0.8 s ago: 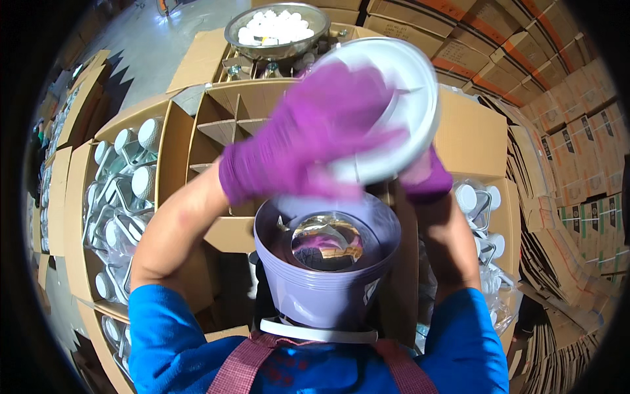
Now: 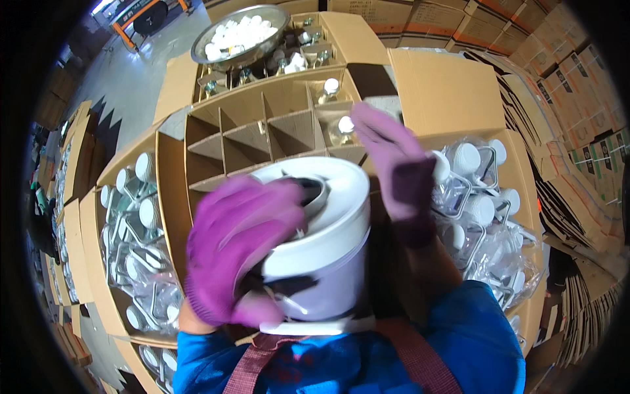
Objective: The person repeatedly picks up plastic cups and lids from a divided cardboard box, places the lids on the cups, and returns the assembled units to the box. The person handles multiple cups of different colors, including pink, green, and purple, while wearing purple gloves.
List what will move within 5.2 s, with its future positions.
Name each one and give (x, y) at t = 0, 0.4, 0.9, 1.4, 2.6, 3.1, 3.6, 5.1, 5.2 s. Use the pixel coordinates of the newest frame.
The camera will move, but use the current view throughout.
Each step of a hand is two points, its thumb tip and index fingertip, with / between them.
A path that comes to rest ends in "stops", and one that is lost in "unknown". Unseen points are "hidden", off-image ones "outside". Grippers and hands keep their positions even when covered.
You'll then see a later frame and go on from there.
purple thermos body: (320, 281) (316, 293) (303, 291) (312, 291) (379, 385) (334, 323) (349, 311) outside (502, 393)
white round base lid: (313, 202) (304, 210) (285, 214) (307, 209) (419, 334) (301, 258) (347, 250) hidden outside
clear plastic bag: (504, 261) (504, 261) (504, 261) (504, 261) (504, 261) (500, 264) (381, 181) outside outside
left hand: (279, 301)/(279, 205) (300, 288)/(270, 222) (216, 174)/(263, 162) (232, 229)/(258, 194) outside (191, 245)/(229, 206) (264, 254)/(264, 235) (481, 357)/(487, 354) (473, 359)/(475, 357)
right hand: (419, 169)/(355, 134) (318, 281)/(314, 210) (341, 294)/(297, 202) (387, 174)/(296, 168) (419, 354)/(453, 305) (477, 230)/(478, 229) (397, 237)/(400, 193) outside outside

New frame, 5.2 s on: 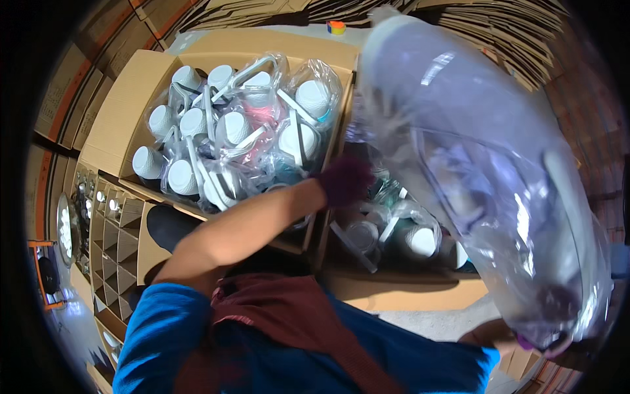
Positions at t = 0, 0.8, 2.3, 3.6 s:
purple thermos body: (477, 172) (393, 193) hidden hidden
white round base lid: (556, 266) (398, 167) hidden hidden
clear plastic bag: (482, 182) (397, 191) hidden hidden
pink thermos with white base: hidden hidden (113, 300) (64, 263)
clear plastic bag: hidden hidden (56, 266) (72, 278)
left hand: (362, 194)/(367, 188) (156, 154)/(177, 143) unknown
right hand: (533, 261)/(541, 248) (422, 224)/(425, 213) (42, 248)/(39, 235) (78, 214)/(82, 216)

